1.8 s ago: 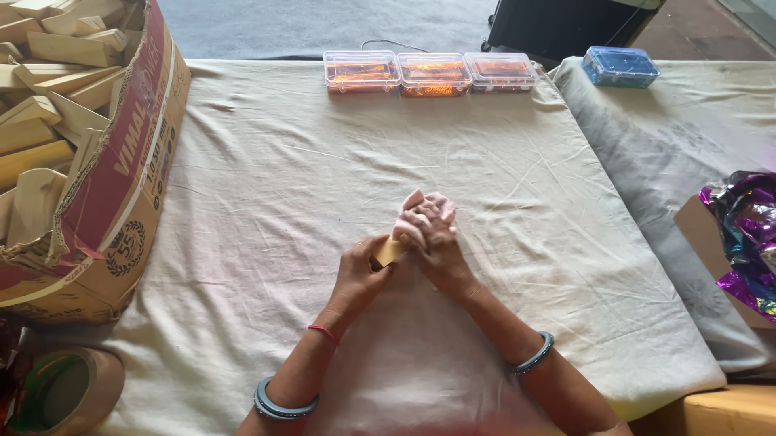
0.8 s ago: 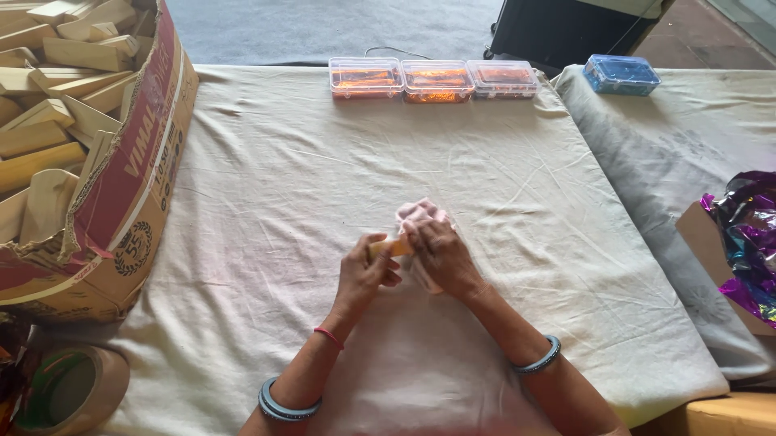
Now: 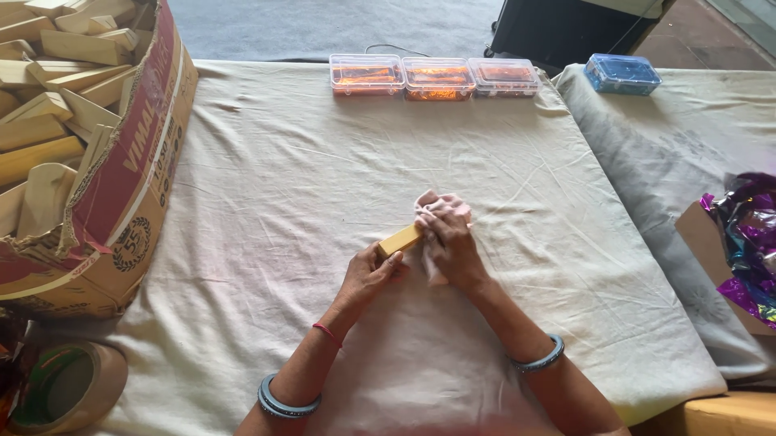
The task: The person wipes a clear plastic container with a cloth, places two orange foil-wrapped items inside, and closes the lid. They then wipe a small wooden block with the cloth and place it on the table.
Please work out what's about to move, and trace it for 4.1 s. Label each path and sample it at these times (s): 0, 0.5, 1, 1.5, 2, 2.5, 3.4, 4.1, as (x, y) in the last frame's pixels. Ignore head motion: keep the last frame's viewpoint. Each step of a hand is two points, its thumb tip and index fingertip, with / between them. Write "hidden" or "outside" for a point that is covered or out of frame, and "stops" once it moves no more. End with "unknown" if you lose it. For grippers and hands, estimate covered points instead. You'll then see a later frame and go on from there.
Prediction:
pink cloth: (441, 208) (431, 211) (436, 209) (431, 211) (425, 211) (429, 215) (406, 228) (407, 224)
slotted wooden block: (401, 239) (395, 242) (396, 245) (396, 245) (387, 240) (389, 240) hidden (377, 238)
left hand: (401, 252)/(400, 256) (395, 256)/(393, 233) (398, 259)/(396, 238) (396, 259)/(392, 239) (396, 248)/(384, 257) (392, 242)/(390, 246) (385, 260)/(392, 256) (378, 237)/(378, 227)
right hand: (423, 231)/(420, 215) (418, 239)/(405, 220) (421, 243)/(407, 227) (425, 245)/(408, 225) (415, 248)/(397, 227) (409, 255)/(402, 219) (403, 267)/(394, 255) (405, 258)/(391, 220)

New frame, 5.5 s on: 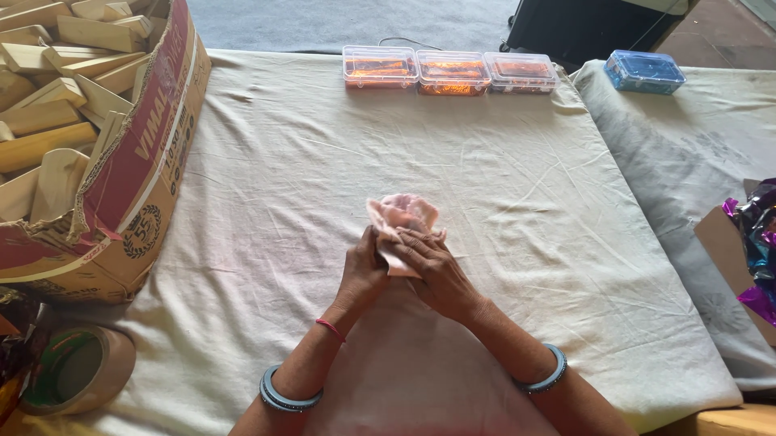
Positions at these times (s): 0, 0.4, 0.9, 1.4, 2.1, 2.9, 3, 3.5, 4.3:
pink cloth: (404, 220) (411, 218) (473, 235) (444, 232) (434, 229) (414, 248) (395, 270) (392, 267) (398, 253)
slotted wooden block: hidden hidden (397, 234) (398, 236) (411, 250) (395, 250) (422, 239) (422, 237) (420, 229)
left hand: (390, 250)/(387, 227) (397, 248)/(389, 225) (396, 247)/(378, 210) (392, 245)/(383, 222) (403, 267)/(401, 231) (402, 261)/(403, 236) (415, 271)/(406, 234) (410, 266)/(404, 236) (379, 232)/(399, 247)
right hand: (398, 266)/(384, 240) (394, 269)/(383, 240) (494, 197)/(473, 212) (435, 258)/(437, 222) (440, 247)/(430, 220) (417, 264)/(412, 234) (402, 283)/(385, 258) (402, 279)/(386, 250) (413, 268)/(404, 233)

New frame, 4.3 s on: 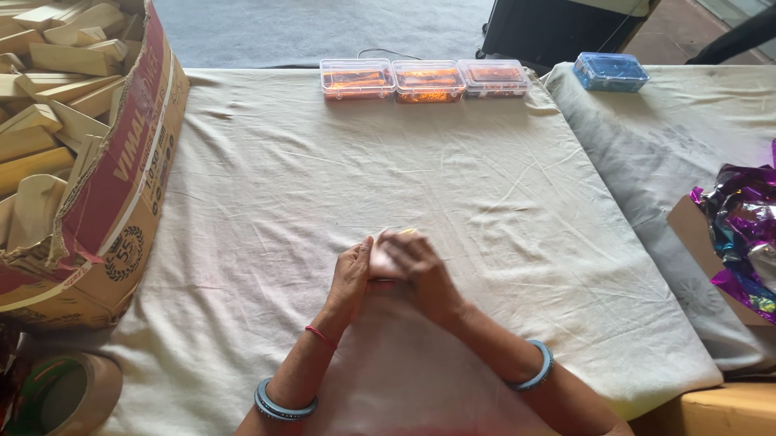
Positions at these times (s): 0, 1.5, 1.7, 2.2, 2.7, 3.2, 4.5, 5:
pink cloth: (387, 257) (381, 268) (400, 243) (429, 301) (436, 238) (419, 259) (378, 287) (394, 256)
slotted wooden block: (407, 233) (399, 231) (382, 247) (409, 254) (387, 242) (376, 240) (372, 231) (370, 264)
left hand: (366, 238)/(388, 251) (365, 236)/(388, 238) (367, 240)/(389, 241) (400, 255)/(397, 224) (397, 251)/(379, 231) (397, 250)/(381, 236) (355, 234)/(384, 239) (368, 233)/(388, 243)
right hand: (402, 271)/(391, 236) (395, 280)/(372, 247) (413, 260)/(397, 227) (392, 270)/(396, 251) (420, 239)/(426, 223) (403, 266)/(402, 247) (390, 296)/(355, 282) (392, 266)/(384, 232)

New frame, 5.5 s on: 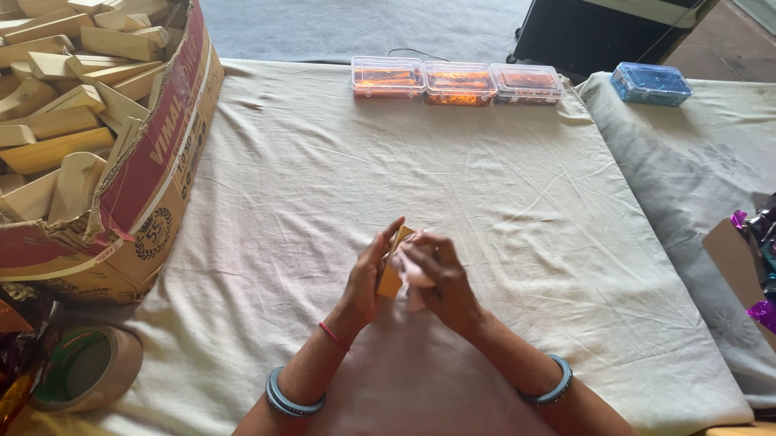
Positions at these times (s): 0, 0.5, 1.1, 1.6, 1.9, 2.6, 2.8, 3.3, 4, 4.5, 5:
pink cloth: (415, 271) (404, 298) (399, 295) (408, 271) (391, 310) (399, 321) (404, 322) (400, 320) (410, 314) (410, 315) (420, 291)
slotted wooden block: (392, 264) (389, 248) (403, 247) (388, 262) (373, 251) (444, 207) (463, 199) (447, 207) stops
slotted wooden block: hidden outside outside outside outside outside outside outside outside outside (317, 194)
left hand: (376, 233)/(402, 216) (384, 236)/(393, 223) (377, 234)/(407, 227) (381, 232)/(409, 238) (362, 228)/(380, 229) (447, 173)/(431, 175) (452, 173)/(439, 183) (376, 207)/(366, 191) outside (18, 148)/(18, 133) (276, 189)/(269, 185)
right hand: (404, 286)/(398, 252) (395, 321)/(384, 296) (399, 307)/(381, 285) (408, 278)/(401, 247) (390, 320)/(374, 293) (397, 323)/(386, 321) (399, 324)/(390, 319) (393, 325)/(382, 318) (410, 319)/(389, 308) (407, 322)/(388, 307) (421, 288)/(408, 274)

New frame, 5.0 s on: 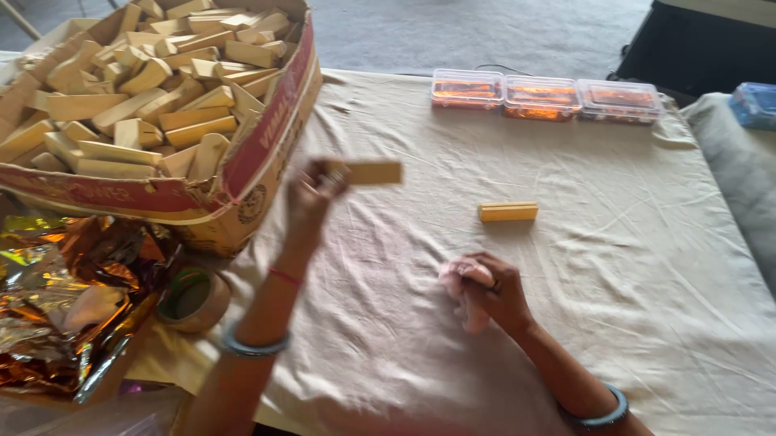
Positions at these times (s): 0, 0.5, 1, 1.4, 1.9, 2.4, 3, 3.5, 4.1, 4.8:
pink cloth: (466, 285) (509, 251) (479, 246) (452, 236) (477, 238) (476, 234) (478, 232) (487, 235) (471, 230) (484, 240)
slotted wooden block: (366, 172) (446, 240) (444, 251) (431, 249) (444, 246) (448, 245) (453, 248) (452, 244) (430, 239) (440, 237)
left hand: (346, 174)/(341, 171) (430, 251)/(427, 216) (439, 248)/(439, 244) (441, 260)/(441, 224) (436, 266)/(438, 216) (440, 265)/(443, 239) (449, 264)/(444, 238) (452, 259)/(443, 236) (443, 252)/(440, 234) (436, 254)/(434, 225)
right hand: (467, 281)/(456, 266) (515, 243)/(511, 234) (483, 248)/(483, 226) (455, 246)/(455, 225) (486, 253)/(478, 226) (477, 250)/(476, 224) (489, 248)/(478, 218) (496, 246)/(481, 225) (445, 256)/(438, 249) (479, 252)/(481, 225)

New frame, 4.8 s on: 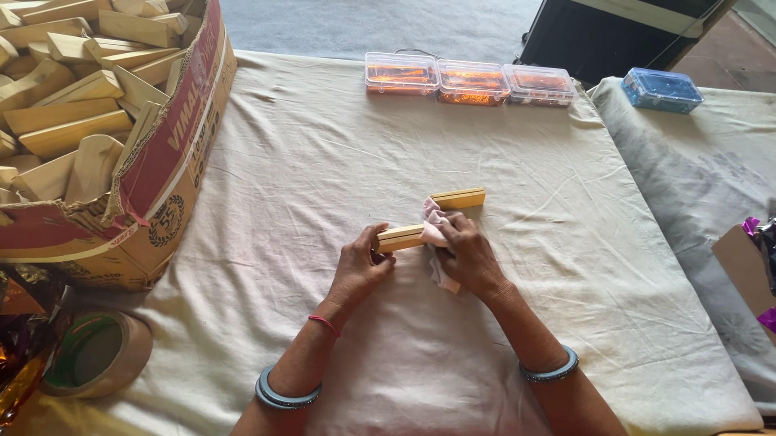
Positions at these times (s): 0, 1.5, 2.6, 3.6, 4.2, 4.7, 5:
pink cloth: (436, 234) (425, 227) (410, 240) (415, 237) (432, 239) (420, 237) (413, 239)
slotted wooden block: (401, 237) (398, 242) (433, 222) hidden (404, 247) (395, 247) hidden
left hand: (392, 254)/(386, 224) (399, 257)/(392, 233) (401, 264)/(387, 227) (383, 257)/(388, 241) (393, 264)/(389, 246) (396, 259)/(395, 218) (396, 260)/(389, 207)
right hand: (433, 247)/(433, 219) (431, 246)/(419, 224) (407, 274)/(387, 249) (398, 275)/(394, 236) (420, 254)/(425, 225) (413, 262)/(409, 231) (406, 270)/(393, 231)

